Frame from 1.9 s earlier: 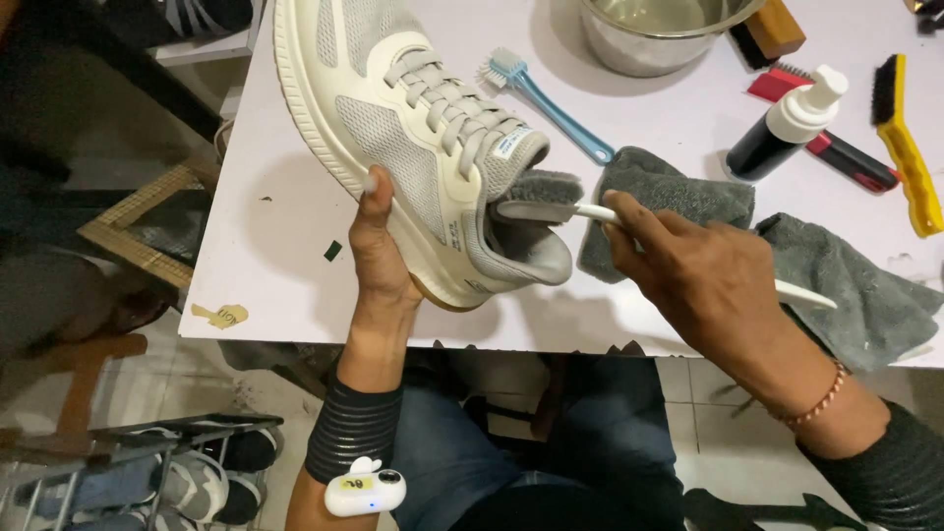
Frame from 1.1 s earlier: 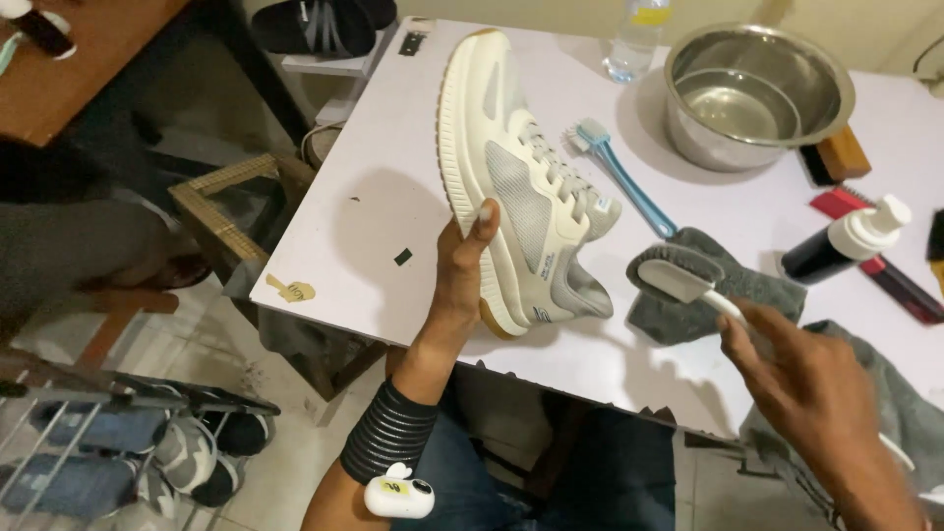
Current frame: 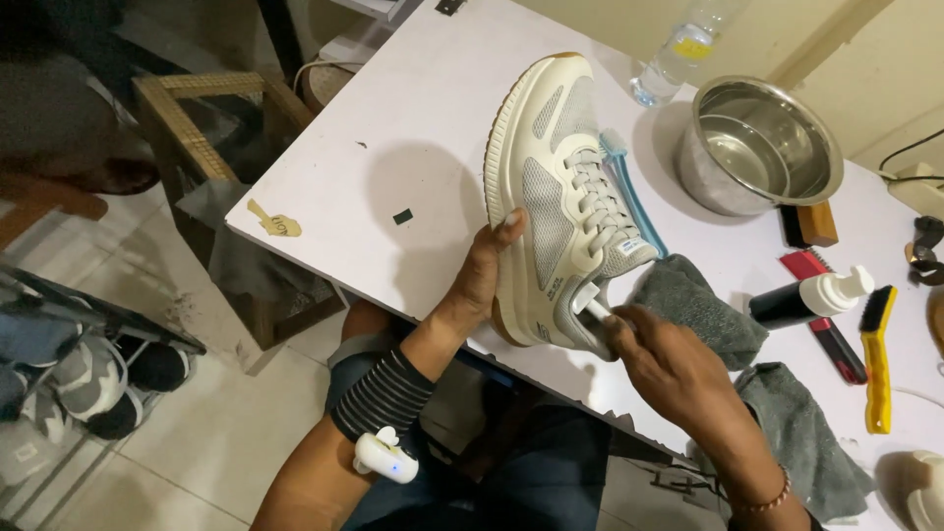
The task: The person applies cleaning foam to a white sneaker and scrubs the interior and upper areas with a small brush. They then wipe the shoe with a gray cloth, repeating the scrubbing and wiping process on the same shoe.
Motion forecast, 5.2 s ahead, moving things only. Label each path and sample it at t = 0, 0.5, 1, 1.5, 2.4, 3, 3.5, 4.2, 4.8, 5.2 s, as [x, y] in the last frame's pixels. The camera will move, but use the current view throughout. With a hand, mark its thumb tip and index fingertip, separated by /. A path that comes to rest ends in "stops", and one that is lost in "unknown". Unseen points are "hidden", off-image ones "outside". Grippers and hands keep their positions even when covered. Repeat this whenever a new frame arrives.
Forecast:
white and gray sneaker: [561, 207] [551, 211] [543, 217] [543, 228] [553, 226] [553, 228] [551, 219] [539, 192] [533, 177] [512, 193]
long white brush with gray head: [608, 317] [617, 311] [613, 310] [644, 342] [646, 347] [649, 350] [641, 339] [646, 326] [654, 342] [682, 348]
left hand: [518, 217]/[551, 205] [513, 216]/[551, 204] [503, 220]/[542, 205] [517, 223]/[550, 212] [531, 227]/[562, 214] [532, 230]/[559, 219] [522, 222]/[549, 210] [510, 194]/[521, 189] [513, 199]/[519, 173] [493, 183]/[508, 178]
right hand: [610, 324]/[611, 328] [625, 328]/[636, 327] [628, 324]/[625, 304] [558, 222]/[557, 190] [580, 213]/[564, 204] [575, 219]/[563, 215] [606, 245]/[606, 205] [653, 347]/[635, 317] [676, 361]/[637, 351] [684, 370]/[683, 354]

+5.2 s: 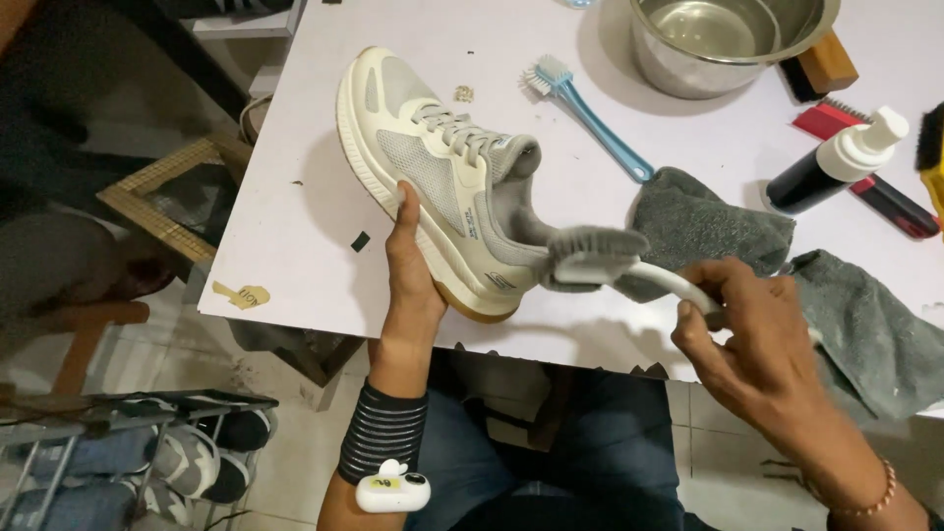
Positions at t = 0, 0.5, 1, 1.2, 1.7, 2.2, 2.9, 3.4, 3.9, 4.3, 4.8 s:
white and gray sneaker: [440, 184] [485, 201] [480, 181] [478, 176] [493, 192] [489, 194] [488, 191] [482, 188] stops
long white brush with gray head: [679, 286] [663, 274] [669, 301] [701, 283] [674, 267] [700, 239] [682, 252] [706, 237] [702, 254] [698, 258] [677, 245]
left hand: [406, 188]/[436, 165] [452, 203]/[472, 178] [466, 219]/[472, 189] [465, 224]/[465, 182] [474, 239]/[477, 195] [477, 245]/[480, 190] [482, 248]/[468, 183] [473, 242]/[468, 194] [477, 244]/[474, 195] [465, 242]/[461, 189] [475, 246]/[469, 199]
right hand: [687, 311]/[683, 292] [684, 295]/[675, 281] [665, 306]/[658, 312] [716, 298]/[696, 305] [716, 236]/[713, 282] [733, 206]/[734, 263] [721, 212]/[720, 272] [742, 208]/[737, 268] [737, 211]/[731, 269] [732, 224]/[725, 278] [728, 208]/[732, 269]

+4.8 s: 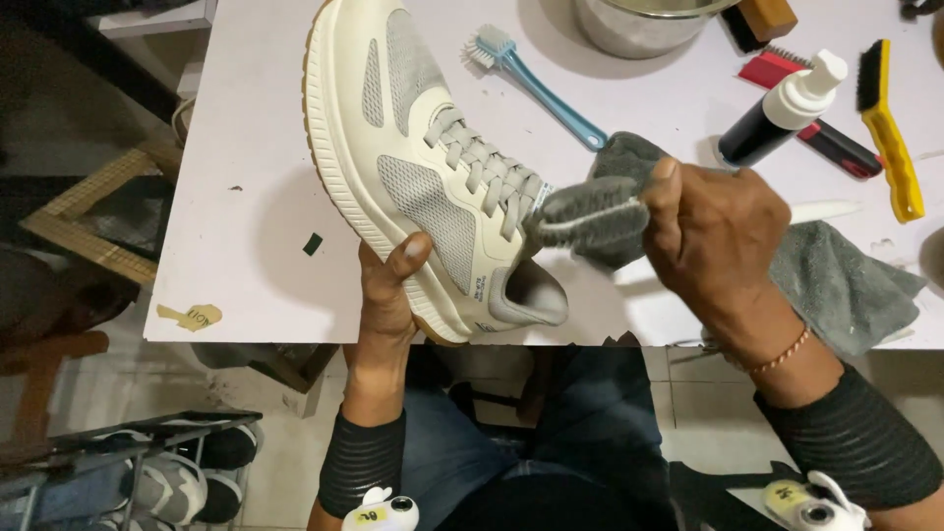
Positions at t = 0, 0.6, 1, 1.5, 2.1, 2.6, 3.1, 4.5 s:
white and gray sneaker: [423, 174] [423, 185] [437, 185] [458, 179] [481, 183] [479, 184] [485, 187] [467, 180]
long white brush with gray head: [631, 214] [648, 230] [614, 263] [619, 277] [627, 303] [629, 282] [650, 281] [660, 270]
left hand: [425, 238]/[414, 188] [403, 217]/[416, 177] [406, 197]/[429, 172] [447, 198]/[436, 165] [479, 217]/[461, 170] [472, 207]/[461, 163] [481, 213]/[466, 165] [459, 208]/[459, 175]
right hand: [676, 171]/[687, 233] [669, 197]/[687, 252] [608, 278]/[608, 265] [583, 254]/[596, 279] [567, 268]/[586, 286] [579, 247]/[599, 266] [579, 245]/[604, 263] [565, 240]/[603, 250]

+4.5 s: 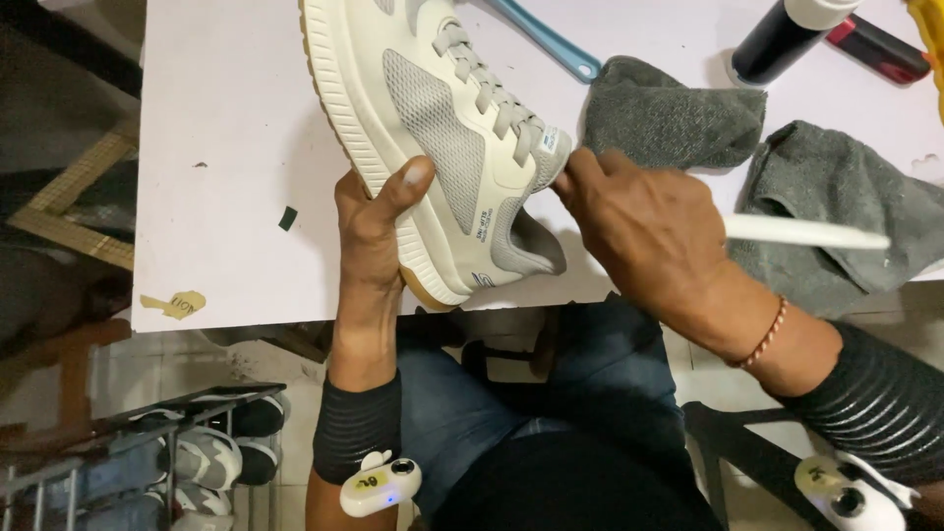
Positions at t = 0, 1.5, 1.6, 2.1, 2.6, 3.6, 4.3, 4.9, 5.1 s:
white and gray sneaker: [432, 130] [462, 125] [465, 116] [465, 111] [446, 117] [425, 116] [420, 128] [402, 149] [438, 163]
long white brush with gray head: [664, 214] [646, 227] [644, 238] [653, 233] [638, 243] [683, 198] [657, 225] [645, 263] [672, 267]
left hand: [424, 163]/[425, 125] [450, 159]/[452, 136] [450, 151]/[451, 123] [443, 144]/[449, 122] [429, 152]/[439, 127] [400, 149]/[416, 120] [404, 166]/[414, 122] [397, 206]/[392, 154] [427, 238]/[398, 144]
right hand: [554, 189]/[598, 197] [564, 198]/[602, 199] [557, 213]/[600, 219] [554, 217]/[597, 219] [546, 227]/[593, 230] [585, 178]/[618, 197] [577, 208]/[609, 225] [533, 243]/[580, 244] [556, 272]/[576, 274]

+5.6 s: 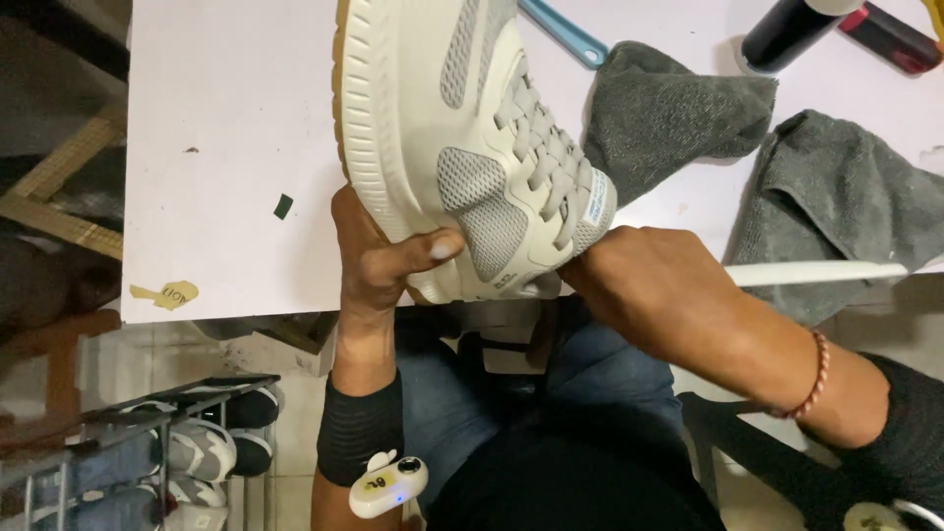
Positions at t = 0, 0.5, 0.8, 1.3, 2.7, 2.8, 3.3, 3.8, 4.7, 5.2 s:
white and gray sneaker: [465, 155] [520, 128] [457, 94] [403, 121] [114, 294] [87, 310] [132, 308] [259, 209] [246, 220] [224, 189]
long white brush with gray head: [686, 274] [645, 266] [641, 263] [628, 254] [297, 430] [301, 438] [304, 440] [369, 402] [362, 414] [417, 315]
left hand: [455, 232]/[435, 213] [498, 180]/[493, 86] [432, 156]/[451, 82] [366, 151]/[401, 94] unknown
right hand: [570, 266]/[594, 270] [560, 251]/[592, 256] [556, 255]/[534, 221] [539, 243]/[523, 238] [294, 444]/[234, 389] [292, 450]/[230, 398] [302, 440]/[228, 403] [263, 402]/[179, 338] [265, 408]/[131, 339] [314, 349]/[211, 222]

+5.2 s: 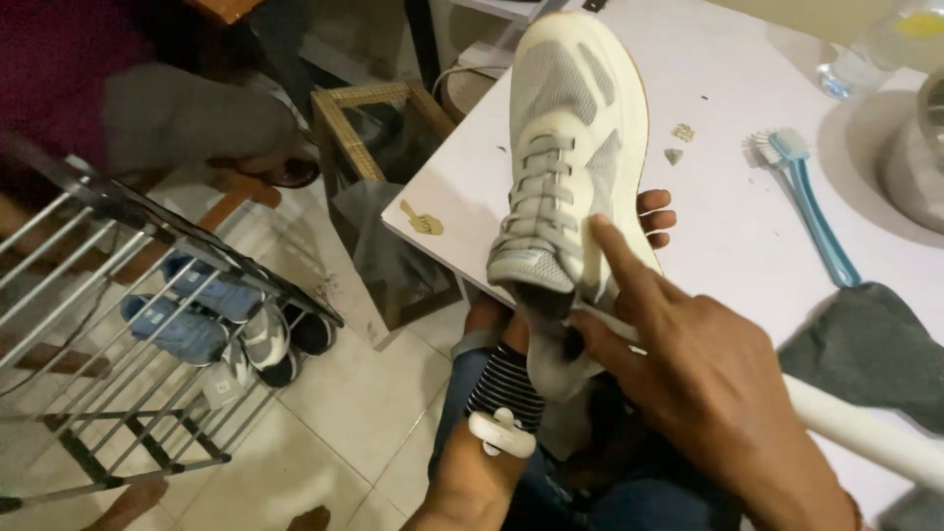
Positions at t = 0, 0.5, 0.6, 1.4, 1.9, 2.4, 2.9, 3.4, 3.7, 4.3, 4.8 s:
white and gray sneaker: [572, 199] [675, 202] [692, 206] [699, 242] [689, 252] [696, 261] [693, 255] [705, 252] [730, 258] [711, 250] [727, 253]
long white brush with gray head: [693, 361] [790, 322] [804, 337] [838, 370] [839, 429] [823, 424] [795, 424] [804, 416] [789, 401] [764, 385] [783, 393]
left hand: [510, 436]/[524, 392] [622, 172]/[665, 152] [647, 173]/[675, 164] [666, 222]/[683, 214] [660, 224]/[677, 219] [678, 234]/[694, 230] [672, 228]/[683, 222] [690, 232]/[698, 225] [732, 243]/[726, 215] [710, 239]/[713, 215] [722, 247]/[726, 223]
right hand: [583, 333]/[599, 218] [733, 303]/[775, 290] [750, 313]/[766, 307] [806, 373]/[808, 324] [836, 449]/[858, 458] [805, 425]/[821, 409] [786, 428]/[752, 380] [800, 442]/[776, 372] [790, 421]/[767, 361] [750, 365]/[741, 308] [765, 367]/[751, 318]

